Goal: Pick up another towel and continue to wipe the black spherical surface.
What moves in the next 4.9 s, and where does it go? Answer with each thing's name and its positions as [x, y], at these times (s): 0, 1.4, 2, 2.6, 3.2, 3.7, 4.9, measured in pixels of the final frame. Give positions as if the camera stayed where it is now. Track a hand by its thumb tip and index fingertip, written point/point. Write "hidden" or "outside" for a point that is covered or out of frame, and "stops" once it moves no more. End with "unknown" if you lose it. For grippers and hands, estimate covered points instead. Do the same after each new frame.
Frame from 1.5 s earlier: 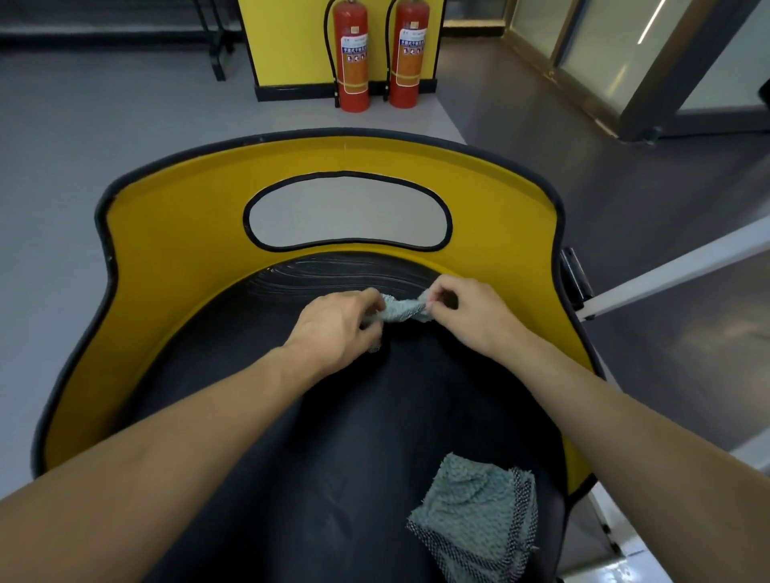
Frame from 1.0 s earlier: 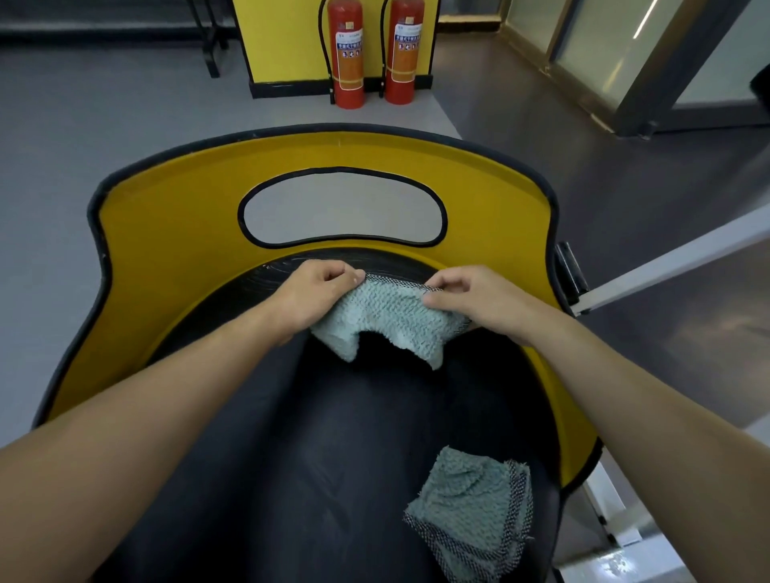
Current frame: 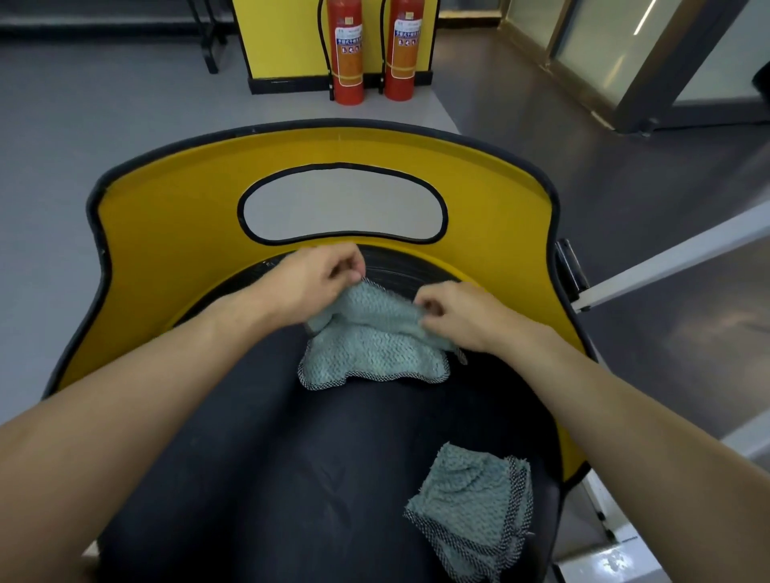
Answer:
light green towel: [375, 340] [396, 344] [438, 306] [287, 268] [503, 331] [290, 267] [250, 285]
left hand: [357, 272]/[361, 278] [385, 320]/[381, 322] [419, 338]/[448, 295] [263, 285]/[270, 254] [494, 358]/[507, 319] [278, 280]/[270, 257] [251, 300]/[236, 271]
right hand: [421, 319]/[419, 320] [405, 368]/[411, 342] [473, 279]/[451, 277] [474, 266]/[450, 266] [506, 252]/[479, 249] [481, 253]/[454, 252] [452, 253]/[430, 251]

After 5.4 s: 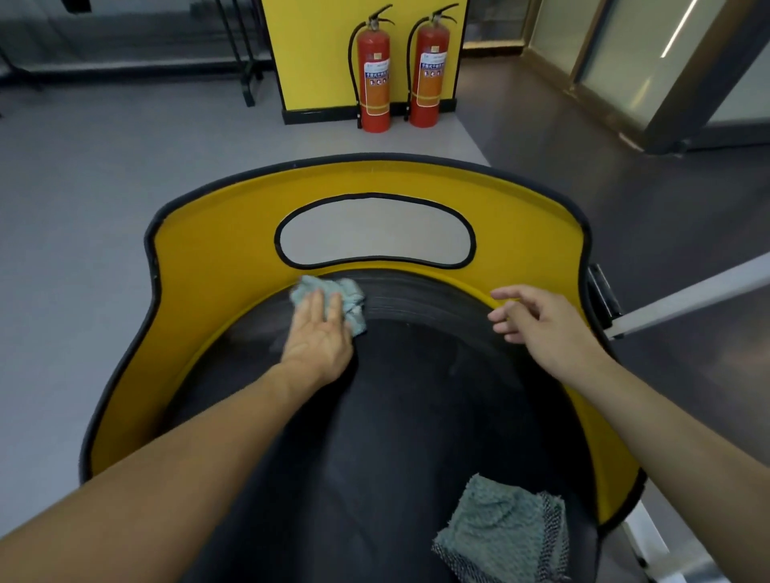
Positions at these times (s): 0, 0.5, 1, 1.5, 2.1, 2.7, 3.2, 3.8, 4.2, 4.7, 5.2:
light green towel: [330, 304] [496, 329] [297, 304] [302, 304] [505, 324] [304, 299] [526, 347] [498, 335] [314, 290] [223, 359] [335, 289]
left hand: [344, 317]/[329, 285] [503, 349]/[496, 312] [302, 321]/[289, 292] [322, 318]/[302, 293] [515, 345]/[509, 313] [319, 313]/[314, 299] [524, 370]/[522, 328] [513, 357]/[507, 322] [320, 301]/[310, 276] [233, 373]/[216, 364] [346, 302]/[330, 276]
right hand: [510, 298]/[489, 293] [502, 286]/[484, 280] [515, 274]/[489, 288] [498, 298]/[481, 315] [536, 243]/[495, 256] [569, 238]/[518, 251] [559, 228]/[507, 244] [506, 270]/[478, 289] [479, 268]/[451, 280] [458, 261]/[428, 273] unknown

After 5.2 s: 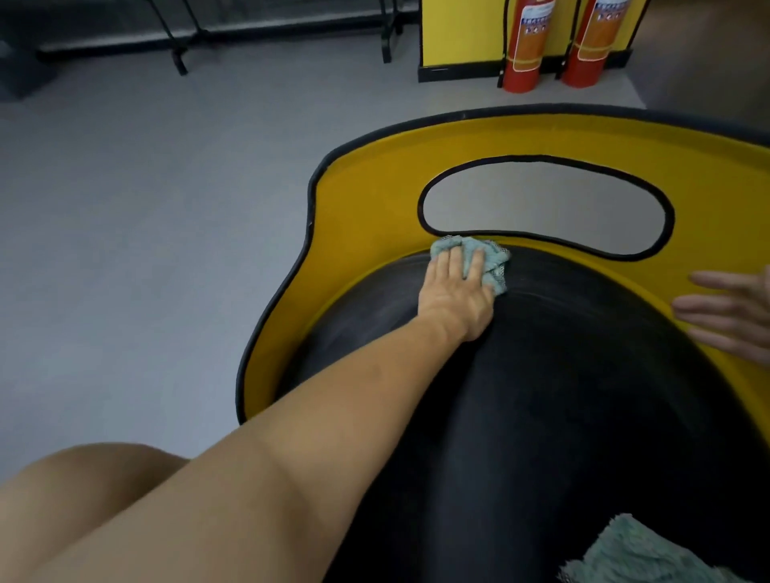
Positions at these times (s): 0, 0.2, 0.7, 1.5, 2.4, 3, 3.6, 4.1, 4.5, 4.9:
light green towel: [470, 262] [393, 276] [424, 267] [408, 270] [579, 283] [575, 277] [337, 326] [535, 277] [702, 372] [379, 285]
left hand: [482, 278]/[466, 247] [398, 296]/[390, 271] [448, 286]/[421, 256] [418, 287]/[407, 254] [606, 314]/[585, 273] [585, 298]/[575, 261] [339, 359]/[346, 332] [560, 303]/[538, 266] [696, 405]/[703, 357] [386, 302]/[378, 268]

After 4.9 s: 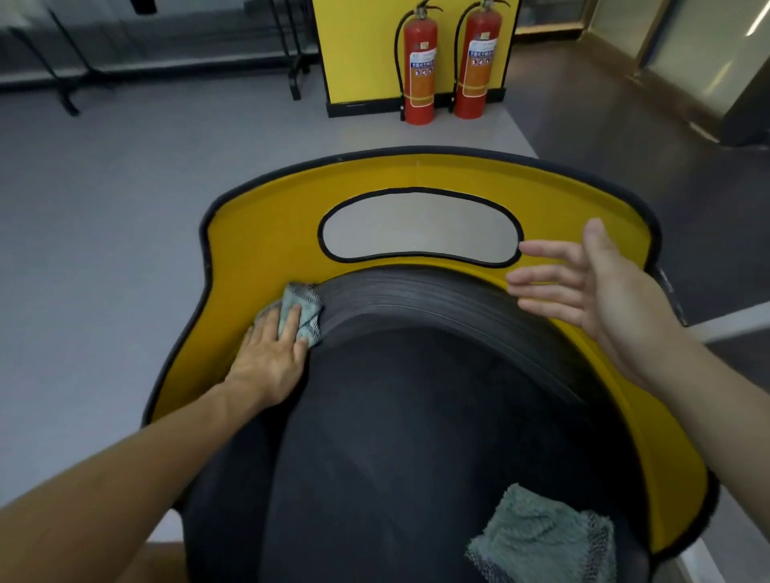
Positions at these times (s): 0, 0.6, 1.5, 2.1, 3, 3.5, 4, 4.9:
light green towel: [292, 316] [250, 378] [325, 392] [375, 385] [395, 428] [375, 437] [392, 437] [316, 401]
left hand: [301, 332]/[290, 300] [260, 387]/[257, 360] [318, 361]/[311, 351] [336, 358]/[322, 374] [338, 442]/[342, 429] [294, 411]/[305, 411] [324, 391]/[322, 386] [252, 351]/[261, 349]
right hand: [592, 222]/[519, 250] [392, 360]/[382, 353] [332, 342]/[331, 346] [452, 325]/[452, 349] [450, 431]/[447, 428] [441, 434]/[439, 443] [447, 410]/[454, 410] [366, 449]/[353, 451]

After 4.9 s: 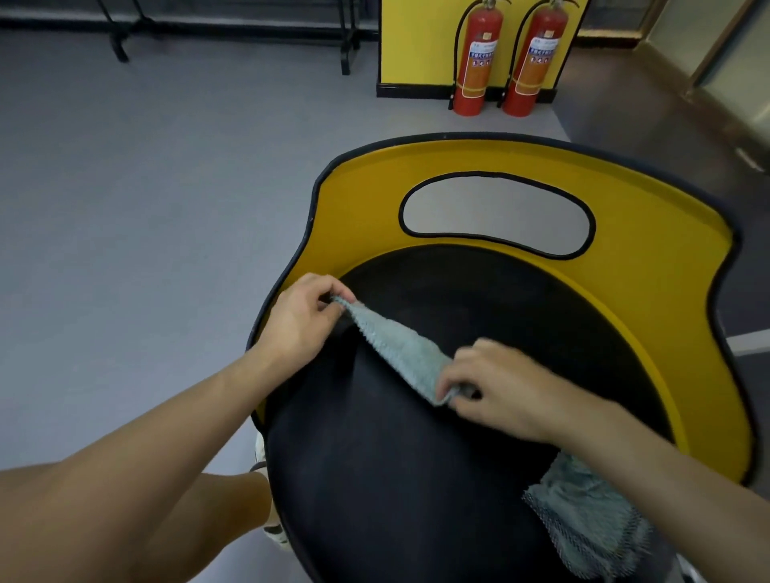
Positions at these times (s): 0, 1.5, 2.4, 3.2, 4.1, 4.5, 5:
light green towel: [403, 351] [368, 316] [582, 309] [314, 366] [519, 287] [389, 306] [471, 324]
left hand: [344, 300]/[355, 300] [389, 332]/[376, 294] [601, 338]/[590, 322] [337, 383]/[310, 357] [537, 312]/[537, 275] [414, 326]/[401, 289] [494, 350]/[486, 308]
right hand: [449, 396]/[436, 397] [544, 308]/[525, 311] [707, 238]/[641, 255] [669, 242]/[614, 259] [543, 314]/[544, 280] [506, 335]/[509, 304] [540, 360]/[547, 321]

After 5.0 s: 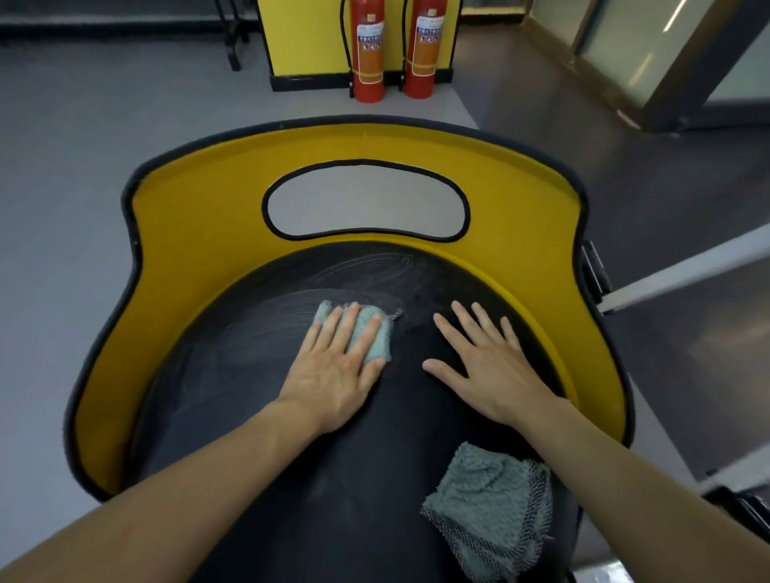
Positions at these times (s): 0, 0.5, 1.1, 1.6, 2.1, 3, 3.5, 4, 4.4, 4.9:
light green towel: [355, 331] [446, 288] [216, 323] [367, 373] [361, 273] [314, 463] [331, 415] [331, 409] [337, 384] [353, 393]
left hand: [378, 356]/[372, 308] [466, 311]/[465, 273] [238, 334]/[224, 300] [396, 394]/[384, 343] [384, 289]/[376, 256] [294, 489]/[301, 412] [304, 426]/[283, 391] [322, 425]/[293, 392] [279, 375]/[281, 386] [325, 387]/[342, 359]
right hand: [428, 357]/[438, 311] [482, 342]/[488, 308] [435, 343]/[444, 301] [468, 371]/[467, 328] [464, 325]/[466, 295] [335, 508]/[339, 430] [348, 463]/[352, 422] [336, 458]/[349, 436] [392, 366]/[389, 379] [383, 406]/[385, 356]

